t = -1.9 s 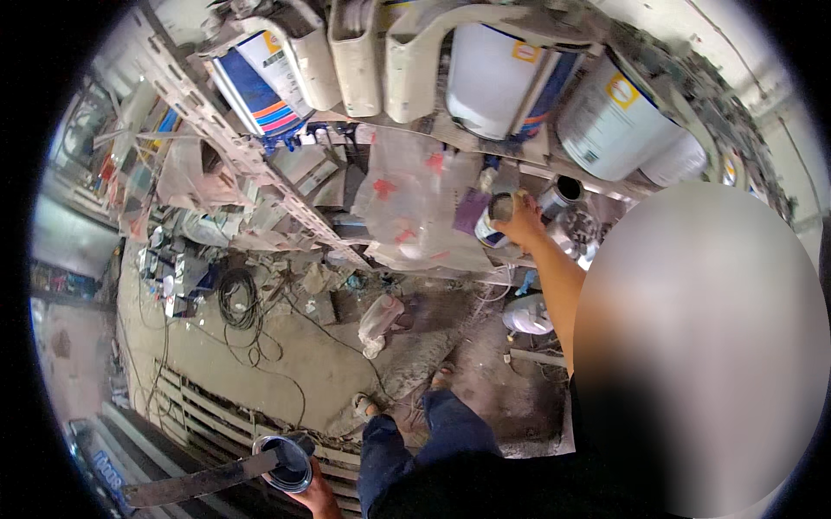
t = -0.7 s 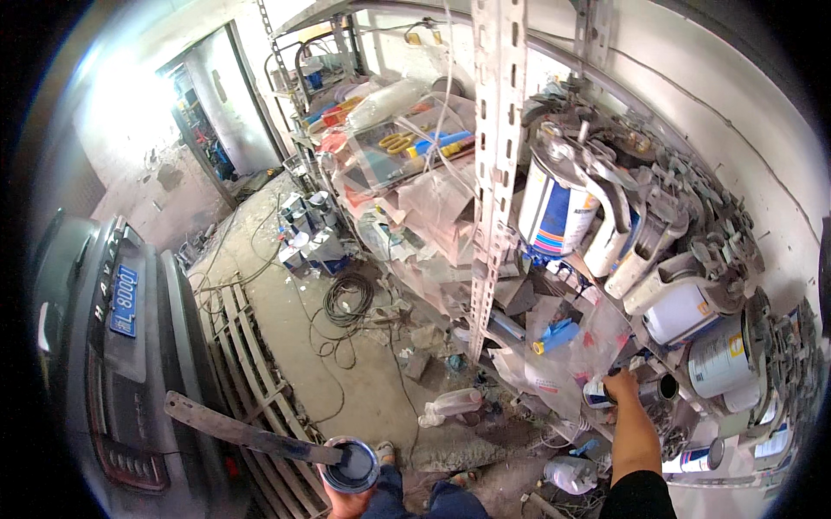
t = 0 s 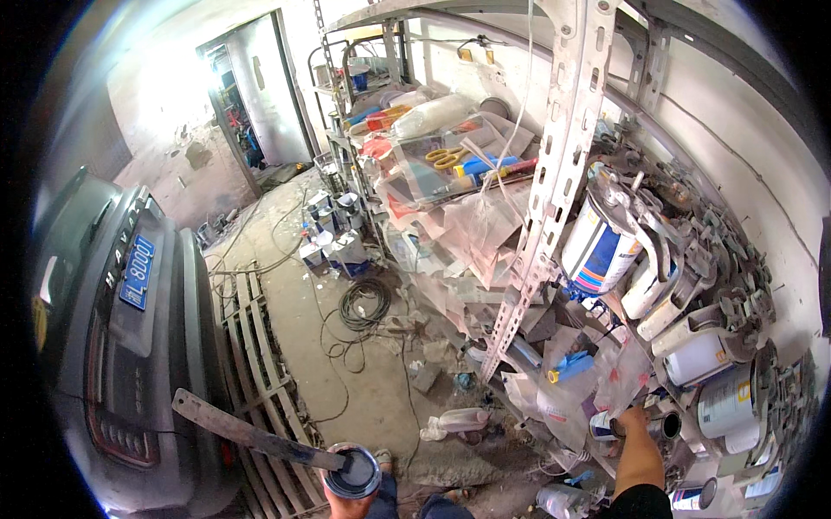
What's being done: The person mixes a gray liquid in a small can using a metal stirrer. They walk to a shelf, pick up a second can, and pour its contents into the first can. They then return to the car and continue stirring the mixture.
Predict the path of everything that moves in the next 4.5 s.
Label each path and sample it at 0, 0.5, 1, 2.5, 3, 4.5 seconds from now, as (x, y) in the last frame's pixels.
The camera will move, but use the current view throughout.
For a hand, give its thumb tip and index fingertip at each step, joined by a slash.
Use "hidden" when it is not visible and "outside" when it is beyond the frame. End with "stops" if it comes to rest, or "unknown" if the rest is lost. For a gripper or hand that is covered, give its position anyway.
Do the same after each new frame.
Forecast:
plastic paint mixing cup: (352, 472) (355, 472) (356, 475) outside outside outside
flat metal stirrer: (255, 436) (259, 437) (259, 439) outside outside outside
small paint can: (605, 426) (604, 426) (603, 426) outside outside hidden
left hand: (377, 483)/(330, 453) (365, 479)/(336, 450) (384, 486)/(342, 454) outside outside outside
right hand: (613, 414)/(638, 408) (615, 415)/(639, 404) (606, 413)/(628, 414) outside outside outside

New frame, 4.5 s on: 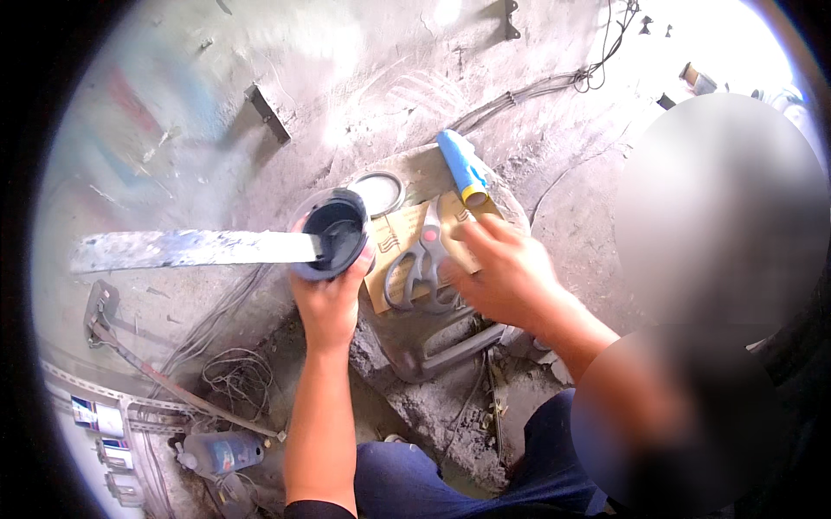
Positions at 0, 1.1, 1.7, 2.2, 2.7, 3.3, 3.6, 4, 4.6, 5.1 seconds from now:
plastic paint mixing cup: (331, 234) (349, 218) (355, 229) (340, 231) (330, 232) (326, 232) (326, 230) (332, 233) stops
flat metal stirrer: (195, 248) (221, 218) (239, 212) (279, 217) stops
gray-handled scissors: (426, 259) (423, 253) (537, 281) (589, 374) (581, 369) (572, 374) (570, 371) (585, 357) (583, 349) (544, 383)
left hand: (367, 251)/(321, 218) (389, 228)/(342, 205) (372, 224)/(343, 209) (344, 219)/(338, 211) (336, 219)/(325, 214) (326, 221)/(321, 215) (332, 220)/(323, 215) (338, 221)/(329, 214) stops
right hand: (457, 267)/(470, 239) (424, 271)/(454, 241) (554, 295)/(547, 268) (589, 355)/(592, 359) (576, 353)/(581, 355) (566, 354)/(566, 361) (568, 351)/(565, 361) (578, 340)/(584, 343) (573, 331)/(576, 340) (551, 367)/(555, 373)

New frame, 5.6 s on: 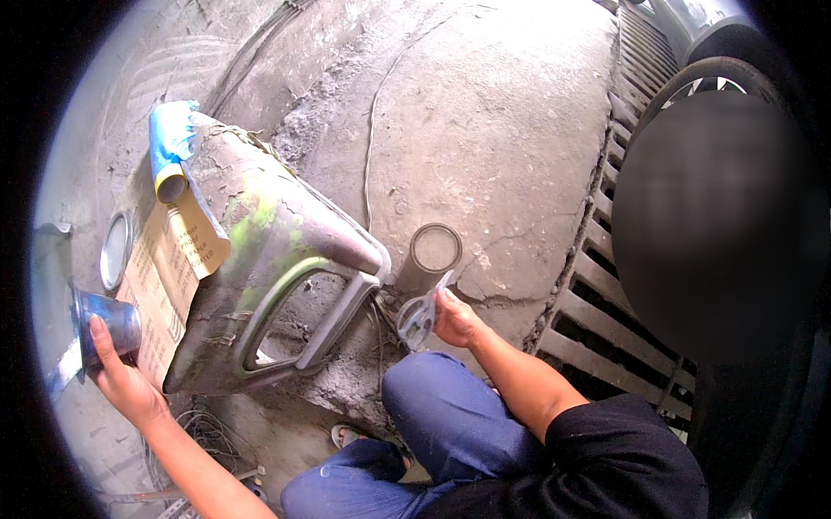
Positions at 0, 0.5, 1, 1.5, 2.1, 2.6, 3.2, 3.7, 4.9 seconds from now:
gray-handled scissors: (422, 311) (469, 308) (441, 302) (448, 309) (443, 308) (439, 312) (444, 301) (444, 267) (166, 262)
right hand: (439, 289)/(432, 294) (463, 298)/(468, 281) (441, 307)/(444, 297) (425, 293)/(443, 296) (422, 295)/(441, 295) (415, 294)/(434, 299) (424, 295)/(441, 290) (417, 254)/(429, 233) (428, 271)/(433, 221)

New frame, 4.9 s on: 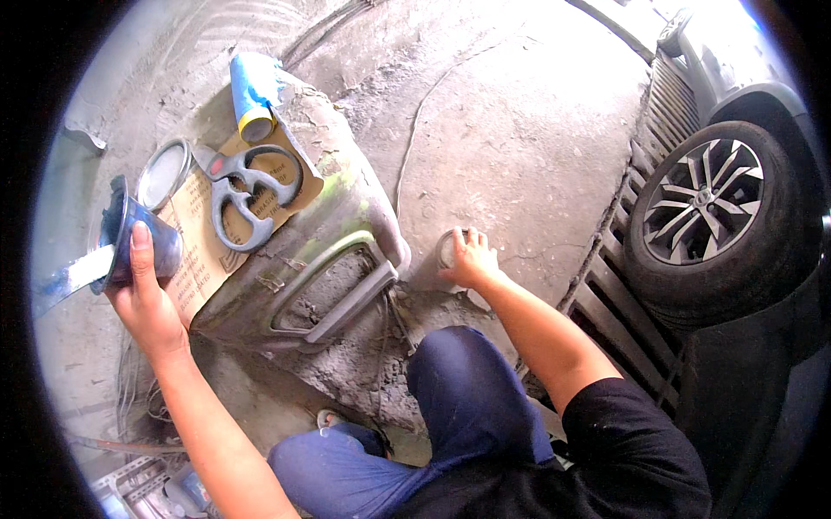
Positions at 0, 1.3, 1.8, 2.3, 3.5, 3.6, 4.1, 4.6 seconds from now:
plastic paint mixing cup: (138, 243) (137, 236) (99, 255) (127, 356) (223, 411) (219, 425) hidden hidden
flat metal stirrer: (73, 276) (65, 282) hidden hidden (150, 407) (174, 431) hidden hidden
round paint can lid: (453, 250) (498, 197) (339, 81) (201, 193) stops
left hand: (137, 231)/(130, 217) (145, 226)/(125, 217) (116, 250)/(88, 236) (161, 362)/(110, 343) (250, 426)/(197, 388) (245, 438)/(195, 405) unknown
right hand: (446, 274)/(460, 229) (537, 171)/(478, 179) (426, 30)/(313, 65) (234, 155)/(257, 133) (169, 354)/(155, 351) (181, 345)/(191, 334) outside unknown

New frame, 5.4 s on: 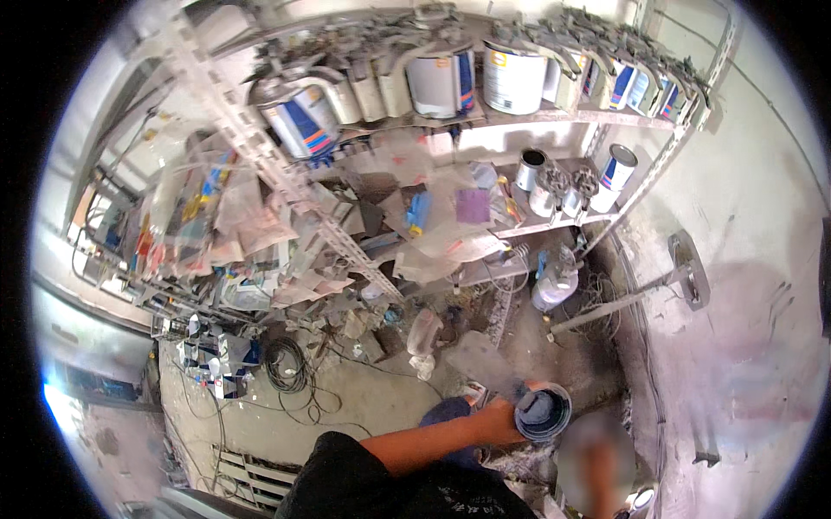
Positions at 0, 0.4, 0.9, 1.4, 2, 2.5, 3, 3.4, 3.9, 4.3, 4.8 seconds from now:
plastic paint mixing cup: (541, 411) (468, 453) (318, 405) (220, 383) (204, 437) (181, 464) (167, 459) (143, 437) (142, 440) (137, 438) (141, 432)
flat metal stirrer: (483, 365) (378, 401) (259, 391) (186, 412) (185, 482) (173, 504) (158, 492) (133, 460) (136, 453) (131, 450) (126, 446)
left hand: (533, 430)/(546, 404) (482, 479)/(480, 427) (336, 426)/(315, 384) (233, 387)/(210, 370) (214, 429)/(193, 434) (189, 457)/(173, 461) (172, 451)/(161, 457) (147, 431)/(140, 438) (147, 435)/(138, 438) (141, 435)/(133, 437) (144, 431)/(139, 433)
right hand: (587, 451)/(589, 446) (552, 479)/(550, 474) (485, 425)/(495, 430) (355, 358)/(360, 355) (309, 346)/(312, 343) (290, 374)/(292, 372) (265, 384)/(267, 382) (213, 371)/(216, 372) (209, 379)/(213, 380) (182, 392)/(188, 394) (197, 387)/(199, 387)

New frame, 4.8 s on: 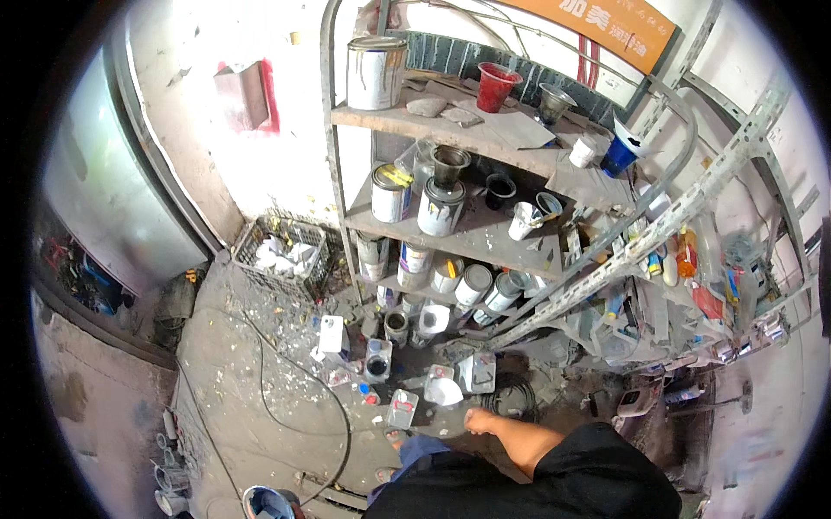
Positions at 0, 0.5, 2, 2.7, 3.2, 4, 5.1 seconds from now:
plastic paint mixing cup: (269, 503) (256, 511) (128, 466) (140, 513) hidden hidden hidden
left hand: (286, 503)/(256, 501) (269, 503)/(237, 506) (135, 456)/(120, 468) (137, 498)/(134, 514) unknown
right hand: (469, 427)/(470, 428) (435, 406)/(443, 409) (226, 330)/(225, 330) (189, 379)/(189, 379) (176, 411)/(181, 404) (139, 445)/(143, 444) unknown

